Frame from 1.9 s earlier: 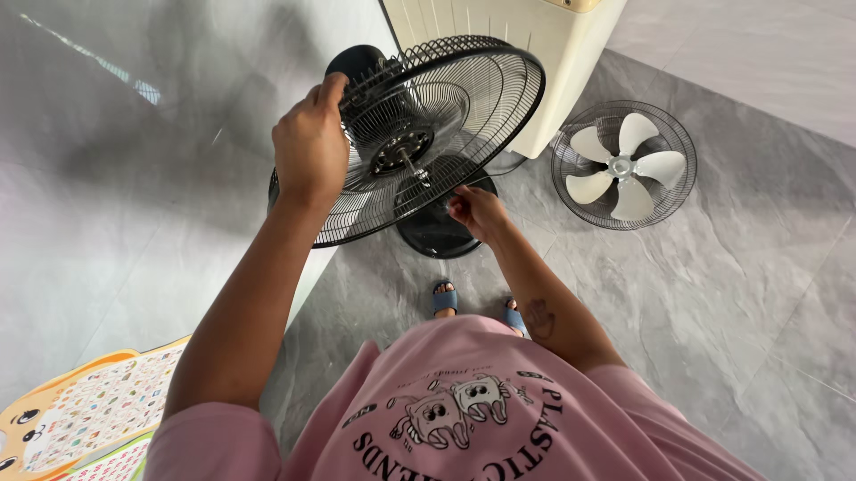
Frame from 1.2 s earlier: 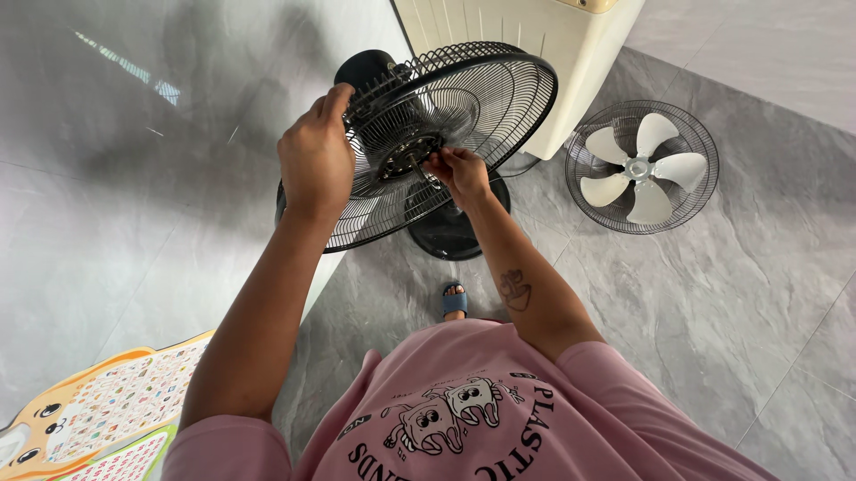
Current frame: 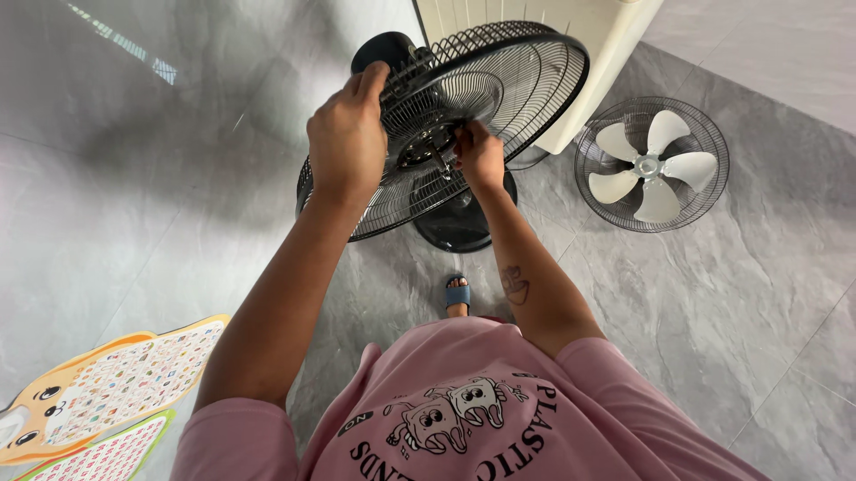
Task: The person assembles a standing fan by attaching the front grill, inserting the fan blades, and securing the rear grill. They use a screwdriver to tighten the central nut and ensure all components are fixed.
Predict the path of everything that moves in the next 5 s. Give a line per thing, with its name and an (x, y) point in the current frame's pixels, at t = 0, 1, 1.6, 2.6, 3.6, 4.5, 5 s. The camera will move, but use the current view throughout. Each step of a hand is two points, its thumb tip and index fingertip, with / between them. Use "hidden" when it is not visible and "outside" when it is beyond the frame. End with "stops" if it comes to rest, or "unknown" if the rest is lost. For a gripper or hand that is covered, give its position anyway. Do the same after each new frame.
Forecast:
black standing fan with rear wire grill: (436, 131) (425, 133) (416, 134) (412, 134) (416, 138) (425, 135) (444, 132)
left hand: (363, 105)/(379, 67) (365, 103)/(374, 73) (365, 105)/(371, 73) (363, 104)/(367, 78) (365, 107)/(370, 83) (363, 111)/(373, 81) (362, 122)/(377, 80)
right hand: (460, 132)/(457, 135) (464, 133)/(469, 132) (460, 134)/(462, 130) (467, 132)/(456, 135) (460, 134)/(457, 135) (472, 139)/(469, 153) (456, 169)/(451, 176)

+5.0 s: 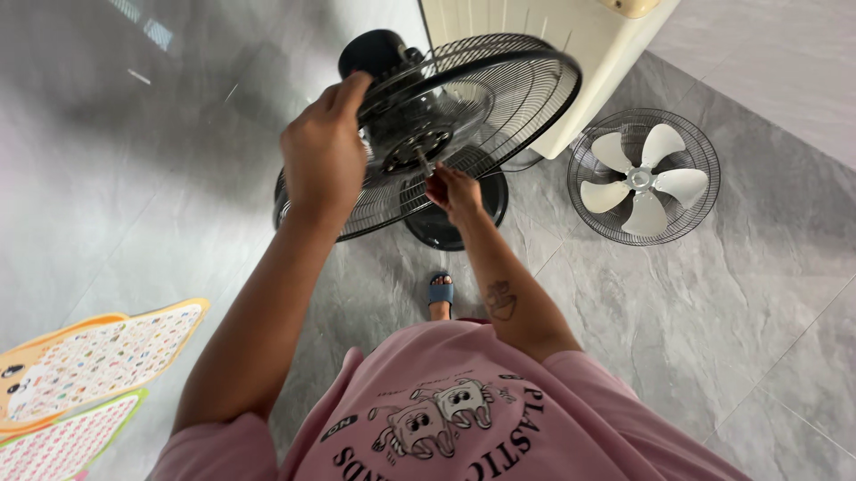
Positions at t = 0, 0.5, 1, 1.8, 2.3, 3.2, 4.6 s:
black standing fan with rear wire grill: (425, 135) (447, 128) (450, 125) (440, 127) (435, 128) (401, 130) (384, 131)
left hand: (343, 118)/(360, 77) (347, 132)/(364, 81) (347, 129)/(367, 77) (346, 129)/(368, 80) (348, 119)/(370, 80) (375, 124)/(375, 86) (300, 180)/(296, 164)

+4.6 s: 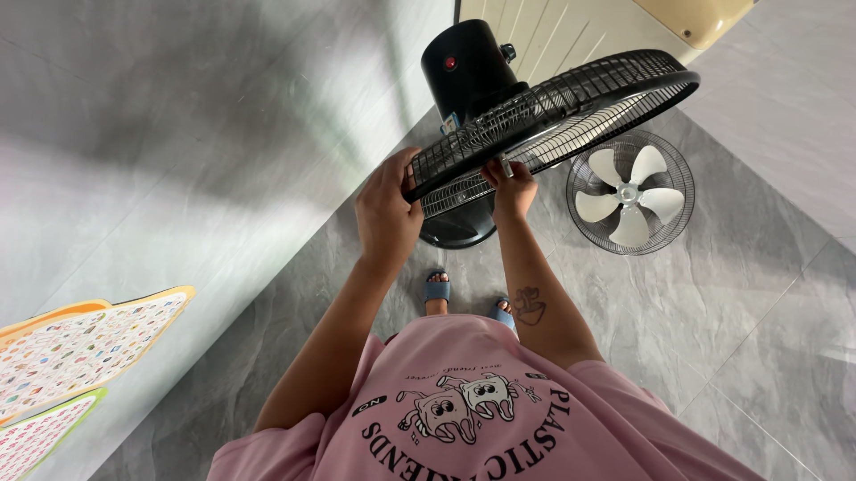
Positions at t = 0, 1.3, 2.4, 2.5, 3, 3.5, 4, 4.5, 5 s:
black standing fan with rear wire grill: (515, 130) (511, 126) (511, 124) (511, 123) (512, 124) (512, 122) (512, 123) (523, 125) (544, 135)
left hand: (408, 167)/(414, 150) (405, 175)/(413, 151) (408, 176)/(407, 149) (405, 179)/(407, 149) (403, 177)/(409, 151) (402, 177)/(408, 152) (404, 174)/(408, 150) (407, 177)/(416, 153) (421, 179)/(430, 150)

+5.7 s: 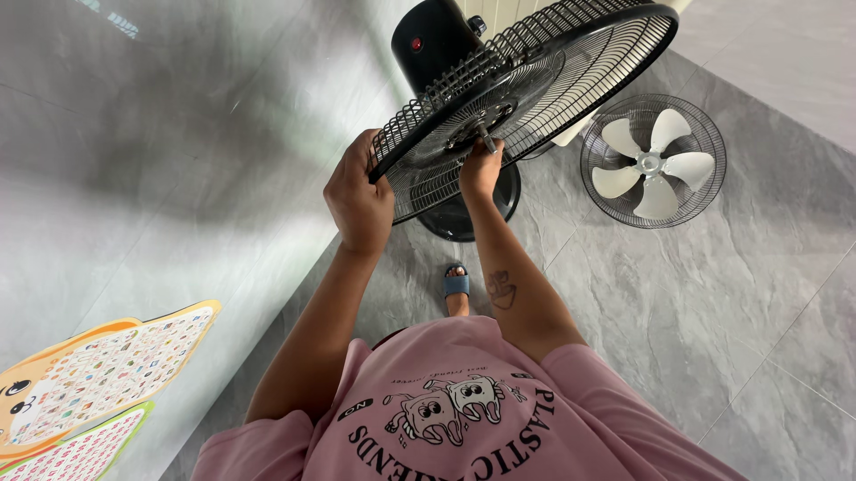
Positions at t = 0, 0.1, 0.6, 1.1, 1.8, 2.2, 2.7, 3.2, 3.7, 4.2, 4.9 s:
black standing fan with rear wire grill: (487, 104) (489, 107) (492, 105) (486, 103) (479, 99) (472, 100) (454, 105) (462, 94) (439, 109) (432, 108) (431, 122)
left hand: (373, 158)/(374, 131) (372, 155)/(375, 132) (373, 156)/(375, 133) (370, 159)/(373, 132) (371, 157)/(372, 133) (366, 161)/(368, 134) (334, 163)/(338, 139) (332, 148)/(338, 118) (318, 168)/(318, 136) (307, 171)/(307, 138) (328, 164)/(329, 141)
right hand: (481, 136)/(486, 145) (482, 143)/(480, 148) (484, 140)/(484, 146) (480, 142)/(486, 140) (482, 145)/(481, 140) (477, 140)/(477, 145) (470, 140)/(451, 159) (638, 92)/(617, 107) outside outside (467, 172)/(471, 175)

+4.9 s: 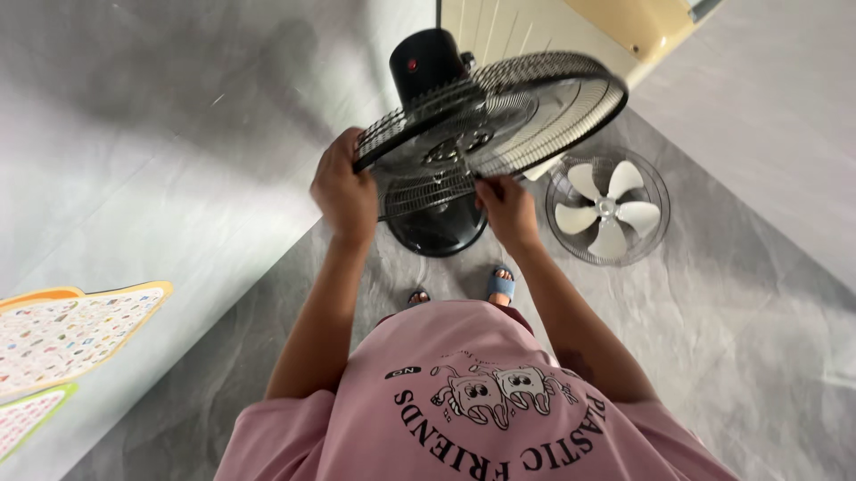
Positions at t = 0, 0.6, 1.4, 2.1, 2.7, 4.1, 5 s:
black standing fan with rear wire grill: (463, 128) (450, 135) (458, 132) (462, 130) (468, 128) (478, 120) (485, 127)
small black-handled screwdriver: (477, 178) (468, 169) (463, 167) (461, 163) (472, 158) (468, 156) (497, 162)
left hand: (351, 155)/(360, 131) (355, 153)/(358, 131) (353, 155)/(357, 132) (349, 156)/(357, 130) (357, 155)/(364, 131) (366, 156)/(373, 133) (394, 143)/(390, 123)
right hand: (479, 184)/(480, 189) (472, 173)/(466, 176) (470, 162)/(464, 179) (465, 147)/(466, 167) (466, 152)/(471, 154) (480, 155)/(468, 171) (496, 164)/(495, 155)

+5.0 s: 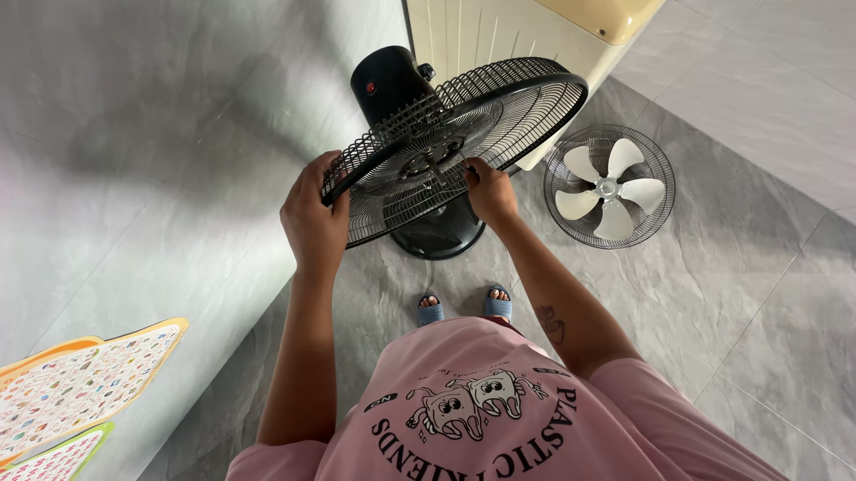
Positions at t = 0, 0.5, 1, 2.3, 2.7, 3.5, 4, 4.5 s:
black standing fan with rear wire grill: (433, 144) (437, 143) (432, 146) (433, 151) (434, 148) (422, 143) (408, 147) (405, 146)
small black-handled screwdriver: (468, 168) (466, 163) (468, 168) (465, 160) (462, 153) (454, 190) stops
right hand: (467, 171)/(466, 161) (468, 163)/(465, 165) (468, 158)/(467, 174) (471, 152)/(460, 170) (463, 147)/(465, 171) (447, 193)/(451, 195) (441, 188)/(445, 190) (439, 188)/(444, 190)

